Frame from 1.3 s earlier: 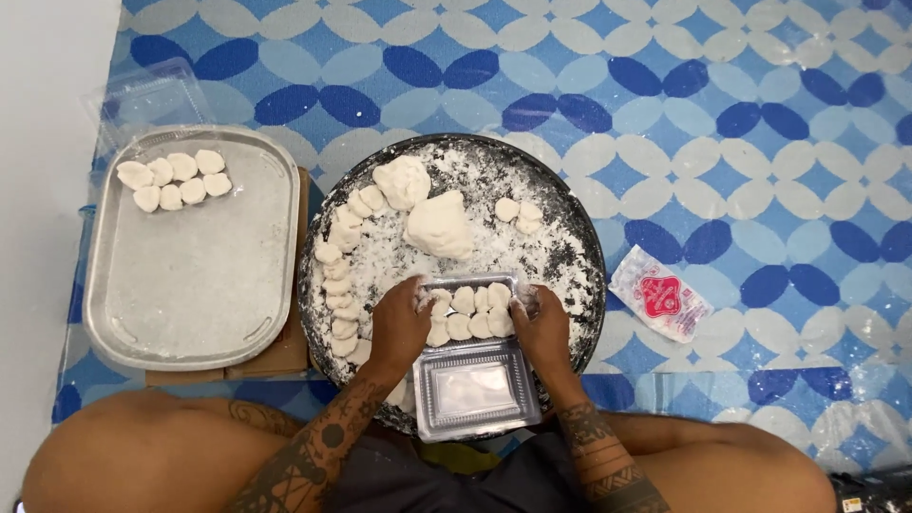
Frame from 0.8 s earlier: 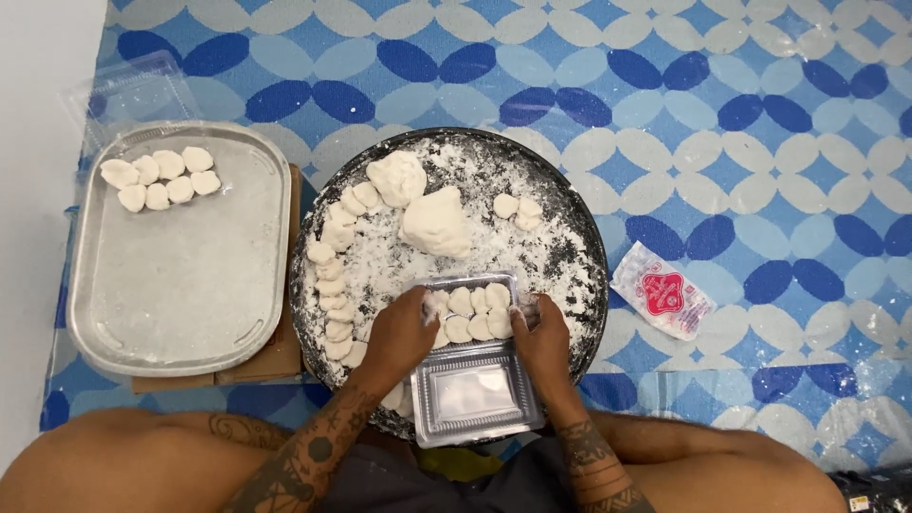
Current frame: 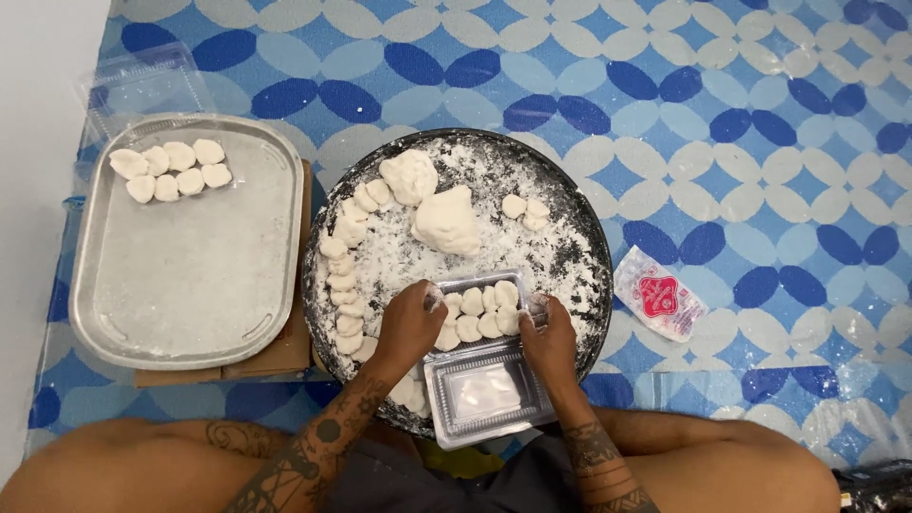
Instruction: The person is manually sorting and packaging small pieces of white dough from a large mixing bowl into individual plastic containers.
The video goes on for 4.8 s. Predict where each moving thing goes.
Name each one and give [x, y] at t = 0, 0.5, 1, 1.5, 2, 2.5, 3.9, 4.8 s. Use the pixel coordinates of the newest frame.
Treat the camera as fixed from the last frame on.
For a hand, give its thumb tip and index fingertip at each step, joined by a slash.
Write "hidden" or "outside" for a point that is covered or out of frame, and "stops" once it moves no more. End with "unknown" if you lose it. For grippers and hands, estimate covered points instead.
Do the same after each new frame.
clear plastic container with eight dough pieces: [477, 313] [481, 310] [467, 304] [400, 299] [215, 278] [232, 281] [172, 247] [152, 238]
left hand: [441, 309]/[436, 305] [458, 332]/[428, 282] [422, 333]/[424, 289] [365, 288]/[366, 263] [199, 306]/[195, 306] [243, 325]/[218, 333] [195, 263]/[170, 287] [190, 260]/[137, 286]
right hand: [522, 319]/[530, 307] [528, 321]/[543, 303] [516, 337]/[520, 308] [464, 285]/[455, 265] [322, 281]/[324, 263] [329, 290]/[337, 266] [263, 211]/[257, 182] [327, 224]/[328, 217]

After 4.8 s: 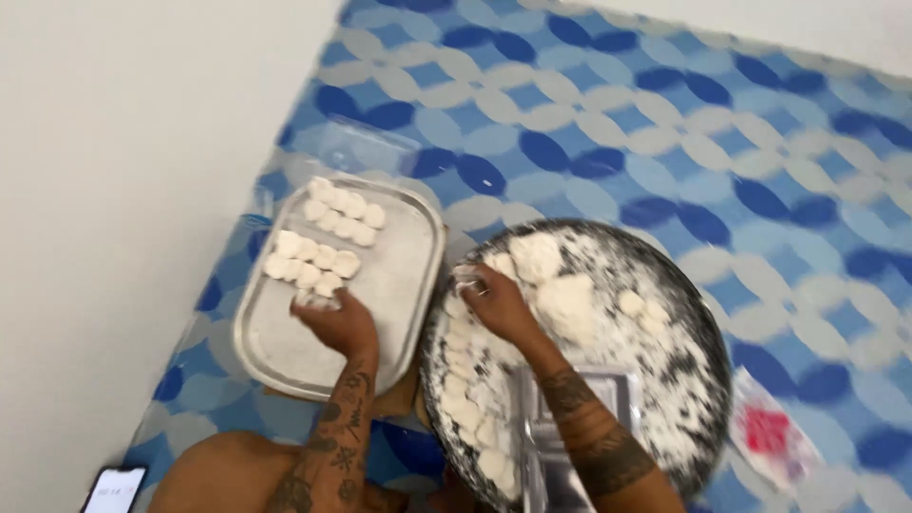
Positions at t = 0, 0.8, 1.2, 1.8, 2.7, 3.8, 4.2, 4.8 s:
stack of open clear clamshell containers: [579, 445] [584, 461] [589, 461] [569, 446] [581, 448] [592, 443] [584, 435] [584, 435]
small white dough piece: hidden hidden [638, 451] [638, 451] [638, 451] [685, 417] [599, 386] [591, 373]
small white dough piece: hidden hidden [637, 469] [637, 469] [637, 469] [697, 422] [621, 394] [617, 375]
left hand: [340, 290]/[294, 302] [563, 382]/[569, 360] [558, 339]/[540, 305] [550, 349]/[526, 315] [541, 372]/[539, 358] [573, 379]/[571, 356] [591, 391]/[586, 377] [591, 375]/[561, 346]
right hand: [461, 285]/[461, 278] [571, 414]/[580, 397] [554, 403]/[587, 388] [544, 393]/[575, 384] [565, 400]/[583, 392] [682, 432]/[694, 418] [627, 408]/[615, 394] [620, 381]/[612, 373]

